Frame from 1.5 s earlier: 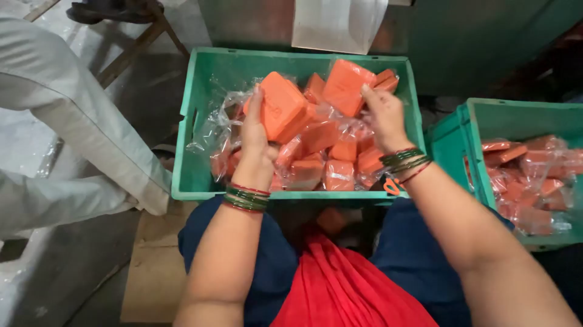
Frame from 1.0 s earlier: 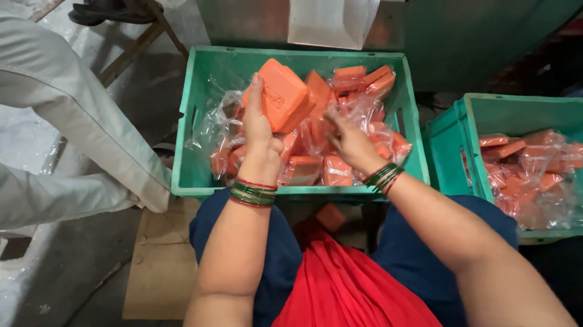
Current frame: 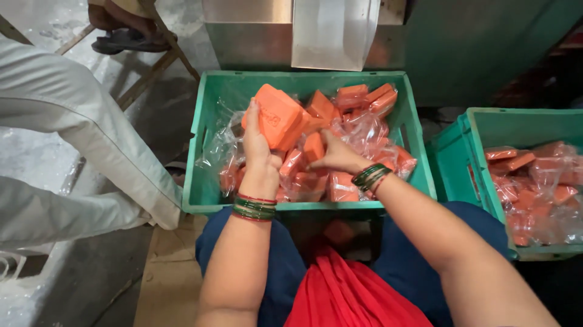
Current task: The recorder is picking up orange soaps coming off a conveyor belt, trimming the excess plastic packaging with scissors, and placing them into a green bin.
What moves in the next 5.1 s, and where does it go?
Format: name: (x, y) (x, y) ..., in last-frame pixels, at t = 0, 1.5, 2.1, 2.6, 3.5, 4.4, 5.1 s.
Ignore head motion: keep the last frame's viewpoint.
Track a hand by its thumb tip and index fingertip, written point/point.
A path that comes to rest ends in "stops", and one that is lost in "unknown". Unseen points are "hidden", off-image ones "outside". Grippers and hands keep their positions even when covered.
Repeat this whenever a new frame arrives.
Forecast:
stack of orange soaps: (279, 117) (361, 139) outside outside outside hidden hidden
left hand: (251, 103)/(261, 97) (333, 117)/(351, 112) (344, 149)/(321, 114) (308, 177)/(297, 131) (301, 181)/(291, 134) (313, 171)/(302, 127) (329, 172)/(318, 129)
right hand: (311, 170)/(319, 128) (375, 133)/(368, 109) outside outside outside (443, 121)/(445, 111) (370, 157)/(377, 132)

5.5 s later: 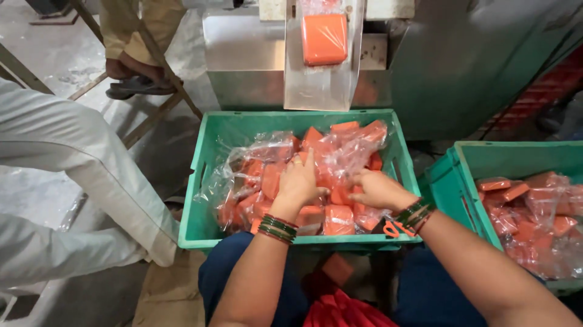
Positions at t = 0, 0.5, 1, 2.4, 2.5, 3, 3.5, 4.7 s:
orange-handled scissors: (396, 229) (379, 221) (383, 221) (477, 103) (470, 106) (457, 106) (432, 104) (380, 116)
plastic-wrapped orange soap: (324, 39) (324, 39) (324, 39) (324, 39) (324, 39) (303, 83) (302, 92) (301, 116)
left hand: (328, 194)/(309, 147) (324, 197)/(310, 155) (350, 219)/(341, 190) (281, 105)/(286, 104) (283, 102)/(289, 102) (289, 106)/(295, 103) (294, 113)/(294, 111) (299, 133)/(297, 131)
right hand: (350, 198)/(345, 181) (380, 226)/(390, 219) (392, 221)/(394, 215) (461, 124)/(480, 97) (454, 127)/(471, 102) (444, 125)/(455, 95) (426, 125)/(432, 95) (387, 129)/(378, 116)

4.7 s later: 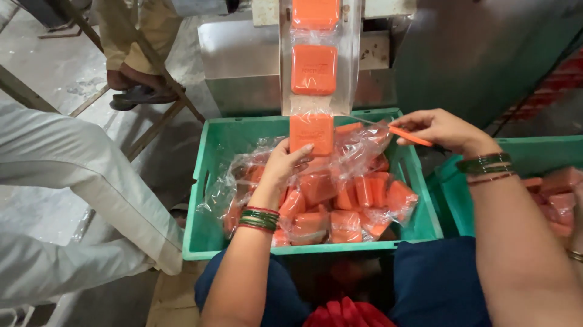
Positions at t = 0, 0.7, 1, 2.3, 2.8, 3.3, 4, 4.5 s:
orange-handled scissors: (396, 131) (365, 123) (351, 125) (415, 142) (424, 140) (421, 144) (400, 131) (377, 128)
plastic-wrapped orange soap: (312, 134) (300, 141) (300, 146) (346, 206) stops
plastic-wrapped orange soap: (313, 70) (313, 70) (313, 70) (313, 99) (312, 109) (312, 126) (317, 145) (314, 152)
left hand: (309, 146)/(307, 142) (308, 159)/(306, 145) (307, 163)/(306, 149) (307, 125)/(290, 112) (305, 136)/(301, 121) (307, 135)/(303, 120) (312, 145)/(307, 132) (314, 155)/(310, 138)
right hand: (403, 141)/(392, 127) (371, 134)/(362, 120) (355, 135)/(347, 122) (418, 155)/(406, 137) (426, 154)/(415, 137) (424, 157)/(414, 137) (407, 144)/(396, 126) (382, 140)/(373, 124)

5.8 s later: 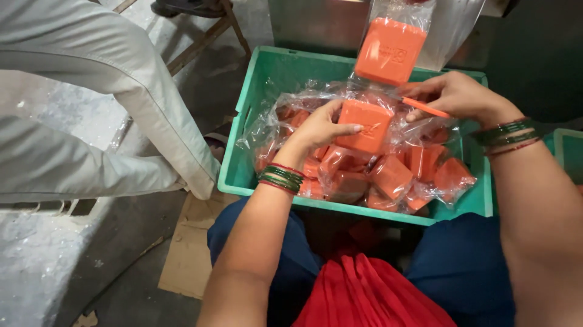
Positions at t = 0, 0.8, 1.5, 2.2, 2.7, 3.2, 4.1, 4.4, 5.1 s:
orange-handled scissors: (412, 103) (425, 115) (502, 104) (463, 105) (447, 96) (413, 99) (412, 133) (411, 100) (553, 212)
plastic-wrapped orange soap: (363, 126) (343, 142) (370, 89) (355, 127) (355, 136) (348, 141) (367, 141) hidden hidden
plastic-wrapped orange soap: (389, 52) (389, 52) (389, 52) (408, 94) (394, 100) (380, 107) (441, 107) hidden hidden
plastic-wrapped orange soap: (410, 38) (410, 38) (410, 38) (410, 38) (410, 38) (410, 38) (410, 38) (410, 38) (371, 87)
left hand: (358, 129)/(358, 107) (338, 144)/(342, 129) (354, 76)/(356, 68) (353, 122)/(351, 112) (354, 131)/(351, 121) (347, 134)/(345, 124) (353, 118)/(339, 79) (335, 94)/(369, 80) (366, 94)/(354, 79)
right hand: (411, 121)/(408, 108) (424, 132)/(417, 120) (496, 123)/(490, 105) (459, 126)/(455, 97) (447, 115)/(443, 98) (413, 115)/(406, 98) (373, 150)/(411, 87) (372, 141)/(416, 68) (547, 212)/(574, 201)

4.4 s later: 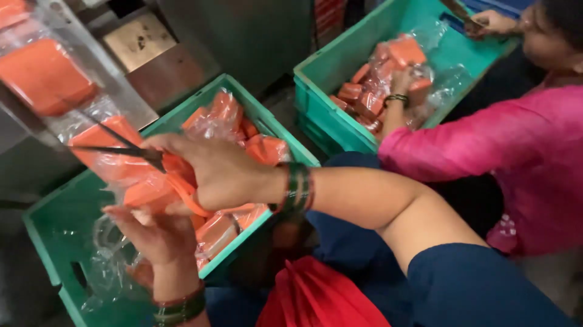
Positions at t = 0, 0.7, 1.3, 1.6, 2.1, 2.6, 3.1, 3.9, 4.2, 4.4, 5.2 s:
orange-handled scissors: (164, 163) (380, 110) (246, 100) (228, 111) (213, 125) (204, 139) (240, 107) (245, 92) (240, 93) (237, 95) (211, 113)
plastic-wrapped orange soap: (109, 148) (164, 156) (165, 173) (171, 177) (181, 181) (192, 186) (153, 184) (161, 163) (170, 167) (175, 173) (180, 194)
plastic-wrapped orange soap: (46, 77) (46, 77) (46, 77) (46, 77) (46, 77) (46, 77) (46, 77) (119, 145) (128, 154) (131, 161) (134, 180)
left hand: (106, 206)/(140, 163) (172, 160)/(157, 154) (174, 170)/(170, 159) (184, 177)/(176, 161) (194, 183)/(186, 164) (203, 187)/(194, 167) (168, 185)/(162, 172) (171, 162)/(160, 149) (184, 165)/(171, 154) (191, 174)/(177, 164) (195, 194)/(183, 178)
right hand: (163, 219)/(146, 139) (378, 113)/(382, 95) (256, 115)/(239, 101) (238, 127)/(221, 114) (225, 139)/(211, 123) (214, 151)/(202, 137) (254, 128)/(233, 115) (251, 110)/(240, 94) (247, 110)/(236, 95) (244, 113)/(233, 99) (221, 128)/(208, 117)

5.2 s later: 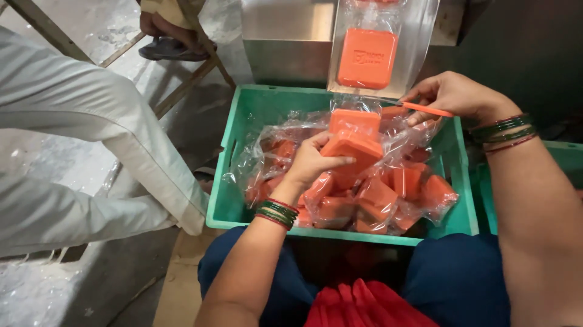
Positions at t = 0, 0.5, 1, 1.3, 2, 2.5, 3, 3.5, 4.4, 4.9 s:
orange-handled scissors: (413, 106) (390, 112) (381, 118) (435, 130) outside outside outside (468, 118) (394, 112) (404, 128)
plastic-wrapped orange soap: (351, 153) (350, 162) (359, 176) (375, 166) outside hidden hidden hidden hidden hidden
plastic-wrapped orange soap: (354, 124) (343, 139) (340, 164) (402, 161) outside hidden hidden hidden hidden hidden
plastic-wrapped orange soap: (366, 58) (366, 58) (366, 58) (366, 58) (366, 58) (355, 99) (364, 104) (361, 126) (353, 143) (334, 177)
left hand: (350, 161)/(347, 140) (349, 166)/(346, 147) (358, 182)/(352, 170) (374, 171)/(371, 140) (331, 89)/(301, 80) (348, 109)/(342, 102) (360, 111)/(350, 101) (356, 134)/(354, 125) (351, 157)/(353, 136) (327, 186)/(327, 163)
right hand: (413, 124)/(403, 107) (388, 130)/(384, 109) (381, 133)/(381, 115) (424, 171)/(402, 122) outside (552, 234)/(571, 236) (562, 108)/outside (468, 134)/(461, 107) (395, 128)/(392, 111) (404, 139)/(399, 125)

